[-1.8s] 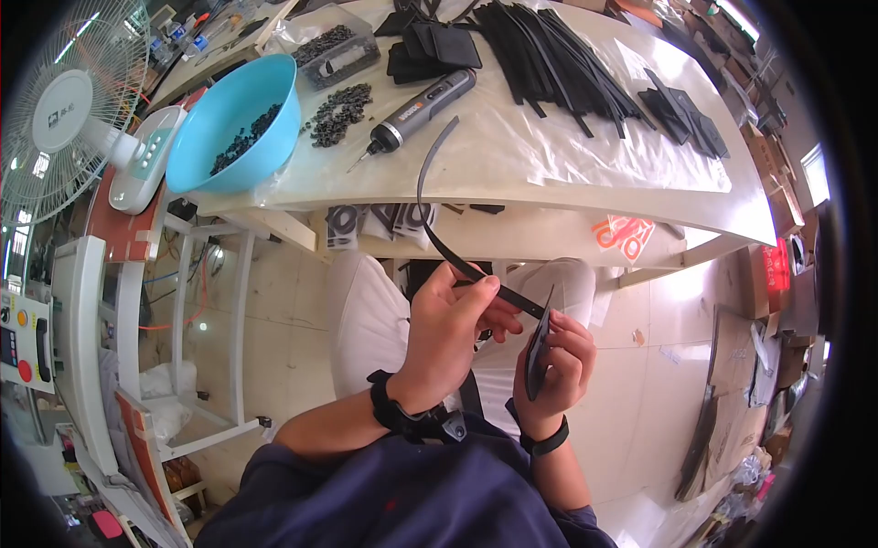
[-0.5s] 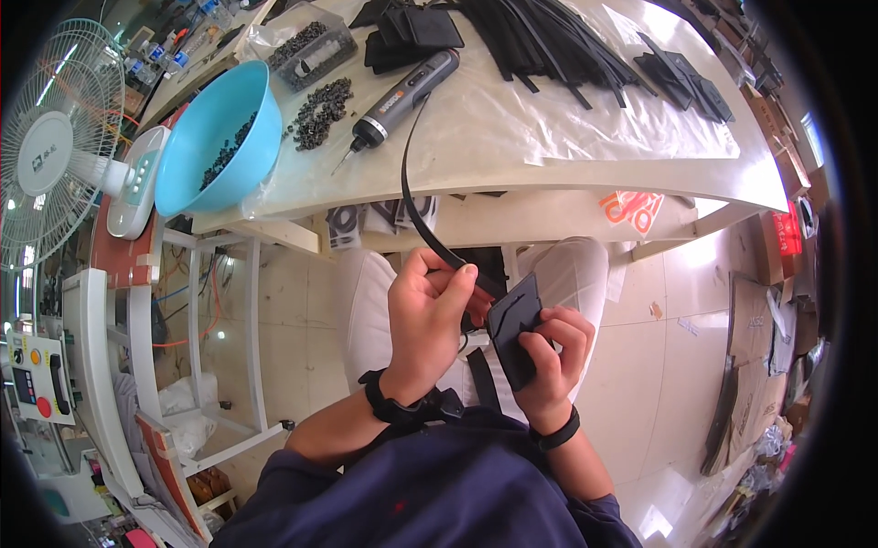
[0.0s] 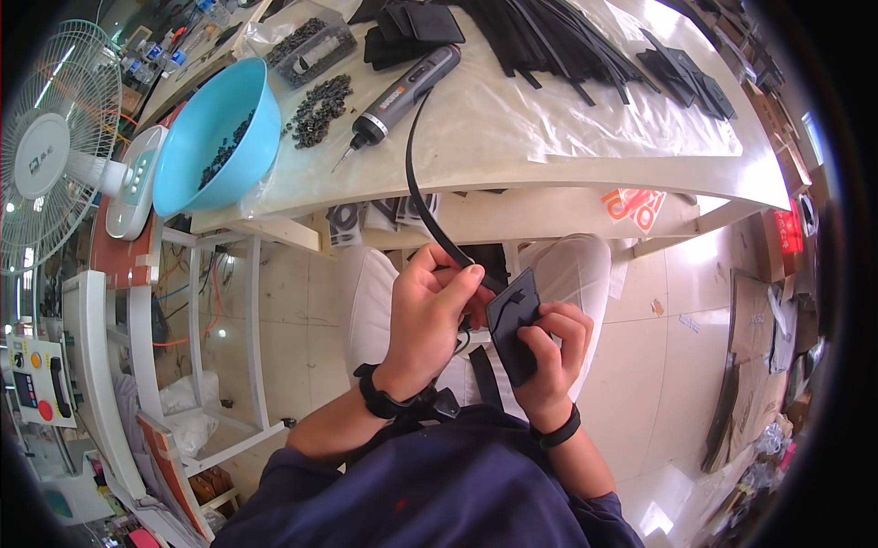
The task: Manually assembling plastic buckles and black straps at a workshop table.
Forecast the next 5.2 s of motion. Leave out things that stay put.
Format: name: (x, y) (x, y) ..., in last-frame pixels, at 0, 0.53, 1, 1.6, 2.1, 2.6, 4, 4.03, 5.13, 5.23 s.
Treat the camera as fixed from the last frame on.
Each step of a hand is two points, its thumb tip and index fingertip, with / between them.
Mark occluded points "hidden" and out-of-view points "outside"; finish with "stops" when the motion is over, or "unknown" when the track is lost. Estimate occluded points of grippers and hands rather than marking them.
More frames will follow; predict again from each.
black strap: (416, 199) (462, 201) (480, 203) (519, 205) (509, 210) (514, 205) (314, 250) (315, 247) (514, 238) (513, 237)
black luggage tag: (514, 326) (482, 328) (488, 336) (497, 328) (493, 370) (487, 370) (311, 364) (313, 363) (453, 402) (454, 402)
left hand: (474, 265)/(467, 267) (479, 282)/(480, 267) (486, 292)/(487, 279) (510, 336)/(513, 292) (501, 332)/(510, 298) (497, 331)/(509, 295) (304, 341)/(304, 330) (307, 340)/(305, 328) (460, 362)/(461, 352) (461, 361)/(462, 352)
right hand: (514, 344)/(523, 326) (488, 366)/(505, 338) (509, 339)/(507, 329) (522, 316)/(534, 302) (516, 324)/(519, 313) (512, 318)/(516, 309) (335, 97)/(336, 88) (331, 106)/(331, 97) (479, 350)/(489, 339) (481, 352)/(488, 339)

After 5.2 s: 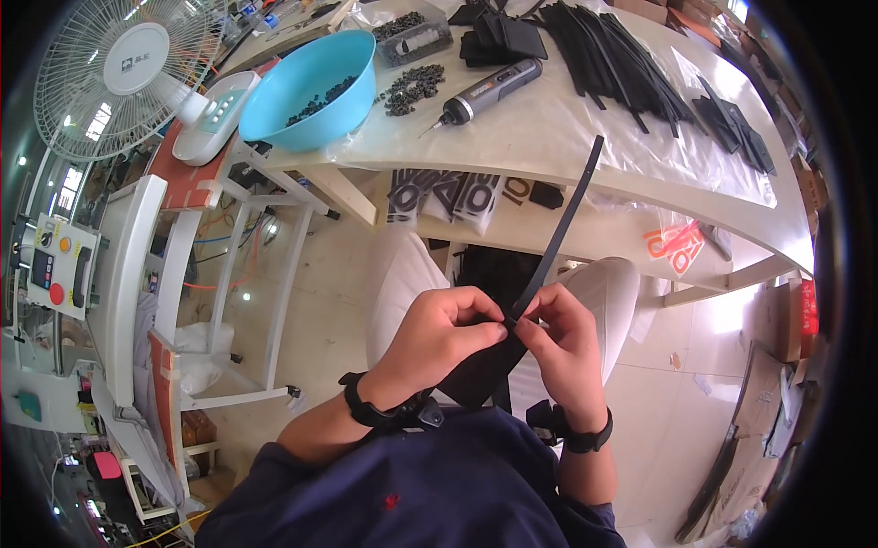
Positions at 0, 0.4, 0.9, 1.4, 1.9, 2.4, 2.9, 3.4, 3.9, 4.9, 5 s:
black strap: (564, 226) (551, 219) (535, 205) (543, 200) (549, 203) (533, 211) (499, 216) (474, 210) (461, 207) (482, 218) (470, 216)
black luggage tag: (481, 370) (486, 369) (490, 352) (497, 338) (502, 330) (475, 337) (422, 338) (406, 334) (406, 338) (477, 323) (477, 324)
left hand: (496, 331)/(499, 324) (502, 327)/(503, 323) (498, 305)/(499, 298) (503, 300)/(504, 294) (507, 307)/(511, 285) (482, 311)/(489, 304) (431, 316)/(442, 312) (418, 305)/(426, 300) (417, 302)/(426, 299) (491, 305)/(496, 293) (489, 305)/(493, 292)
right hand: (518, 325)/(526, 315) (519, 320)/(521, 311) (512, 307)/(515, 293) (514, 305)/(522, 283) (522, 312)/(537, 291) (544, 219)/(546, 208) (454, 69)/(454, 69) (444, 78)/(442, 76) (429, 64)/(432, 52) (510, 315)/(511, 301) (509, 313)/(510, 301)

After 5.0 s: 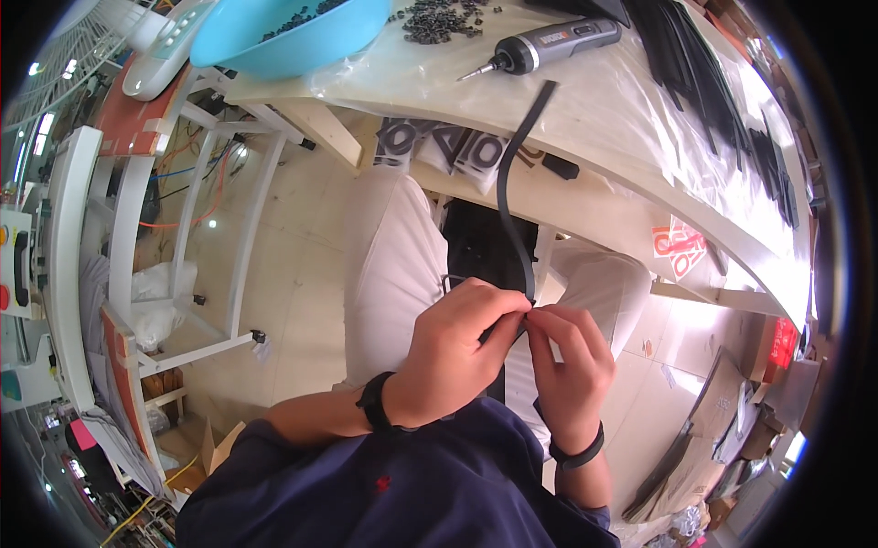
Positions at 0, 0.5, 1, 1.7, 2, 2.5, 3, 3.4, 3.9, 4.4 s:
black strap: (502, 195) (531, 173) (536, 164) (546, 162) (554, 162) (556, 162) (557, 163) (576, 175) (573, 173) (568, 169)
black luggage tag: (494, 336) (503, 337) (512, 338) (508, 333) (506, 333) (503, 330) (488, 321) (486, 314) (502, 325) (518, 337)
left hand: (511, 312)/(521, 302) (519, 311)/(529, 306) (513, 308)/(514, 298) (507, 303)/(511, 294) (507, 305)/(512, 297) (504, 300)/(510, 289) (503, 300)/(507, 298) (500, 298)/(504, 292) (505, 304)/(510, 300) (511, 304)/(551, 282)
right hand: (532, 324)/(539, 315) (537, 316)/(545, 315) (537, 314)/(548, 303) (533, 319)/(539, 305) (531, 313)/(536, 301) (530, 310)/(536, 300) (526, 304)/(529, 305) (528, 306)/(530, 301) (523, 303)/(524, 314) (536, 318)/(536, 326)

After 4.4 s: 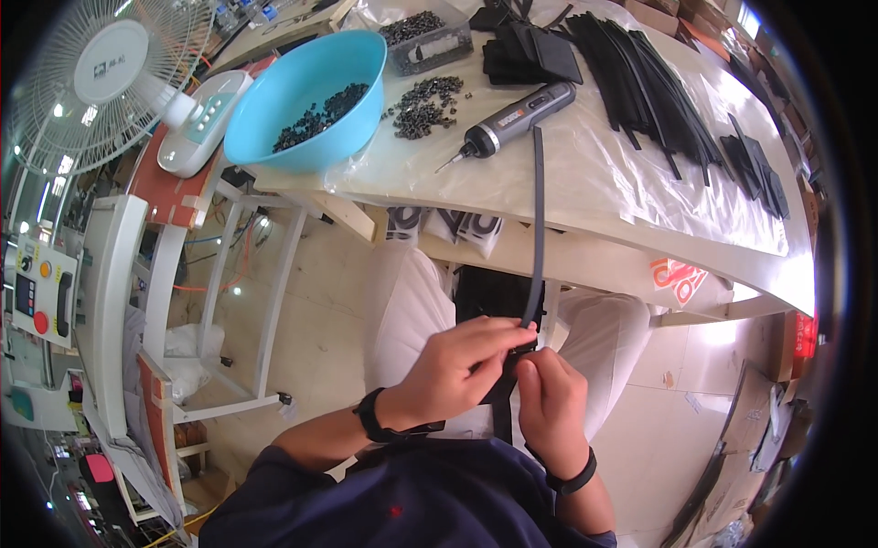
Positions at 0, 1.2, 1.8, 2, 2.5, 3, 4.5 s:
black luggage tag: (505, 375) hidden (548, 50) stops
black strap: hidden hidden (684, 232) (677, 255) (650, 285) (614, 290) (538, 365)
black luggage tag: hidden hidden hidden hidden (747, 149) (751, 151) (570, 359)
left hand: (498, 349)/(528, 327) (678, 100)/(667, 92) (685, 218)/(673, 226) (683, 243)/(670, 233) (612, 332)/(624, 319) (594, 310)/(606, 309) (536, 352)/(502, 382)
right hand: (525, 360)/(527, 367) (712, 195)/(712, 190) (672, 328)/(660, 327) (664, 346)/(653, 346) (755, 163)/(758, 154) (767, 169)/(763, 161) (561, 346)/(549, 349)

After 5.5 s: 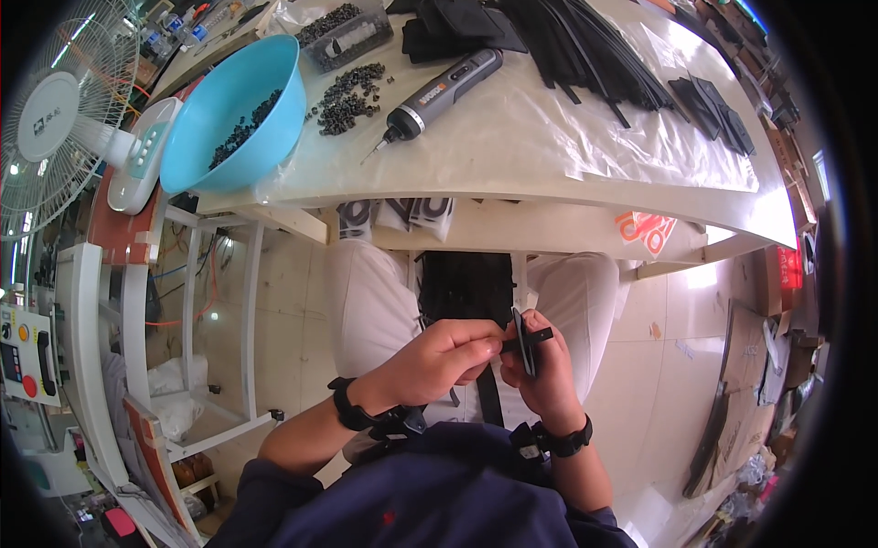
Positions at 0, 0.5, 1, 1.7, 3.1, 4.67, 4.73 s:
black strap: (509, 345) (497, 327) (497, 330) (482, 333) (467, 291) (389, 282) (397, 281)
black luggage tag: (524, 342) (541, 335) (556, 334) (523, 354) (471, 357) (413, 358) (417, 359)
left hand: (492, 342)/(500, 366) (513, 339)/(501, 348) (518, 338)/(513, 331) (483, 338)/(497, 319) (467, 329)/(466, 321) (403, 327)/(408, 320) (407, 326)/(413, 320)
right hand: (531, 316)/(520, 332) (553, 315)/(570, 319) (575, 315)/(592, 321) (507, 358)/(516, 343) (486, 333)/(489, 318) (399, 206)/(398, 195) (415, 262)/(416, 247)

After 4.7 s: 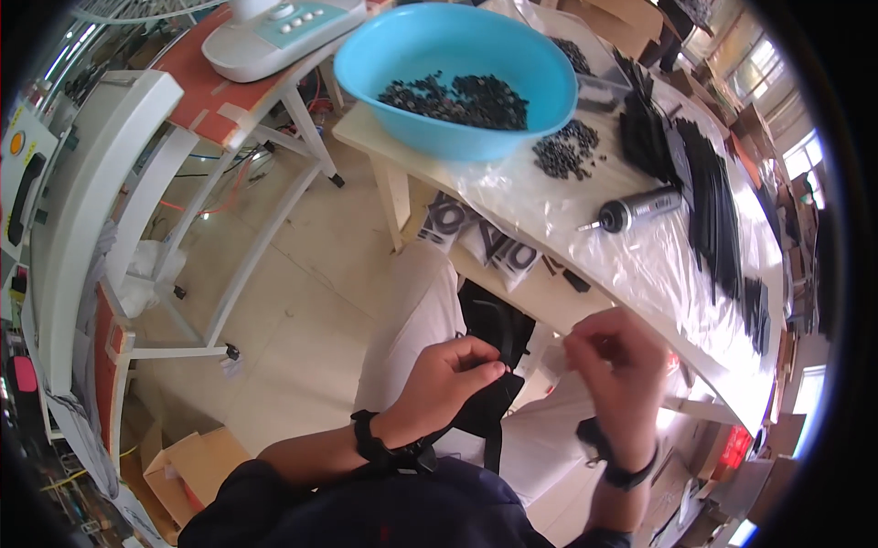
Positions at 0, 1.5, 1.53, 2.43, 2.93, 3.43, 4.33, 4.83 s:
black strap: (503, 326) (531, 349) (532, 351) (540, 366) (549, 383) (547, 399) (541, 408) (551, 436)
black luggage tag: (487, 404) (500, 428) (500, 429) (507, 432) (497, 447) (490, 462) (488, 458) (496, 450)
left hand: (495, 372)/(497, 367) (518, 398)/(516, 387) (517, 398)/(516, 387) (511, 405)/(518, 394) (498, 416)/(511, 411) (501, 425)/(508, 424) (498, 422)/(502, 420) (511, 425)/(510, 416)
right hand: (572, 339)/(582, 329) (533, 403)/(537, 399) (532, 405)/(537, 400) (545, 405)/(547, 400) (526, 438)/(540, 424) (519, 441)/(538, 430) (519, 433)/(516, 430) (516, 440)/(524, 428)

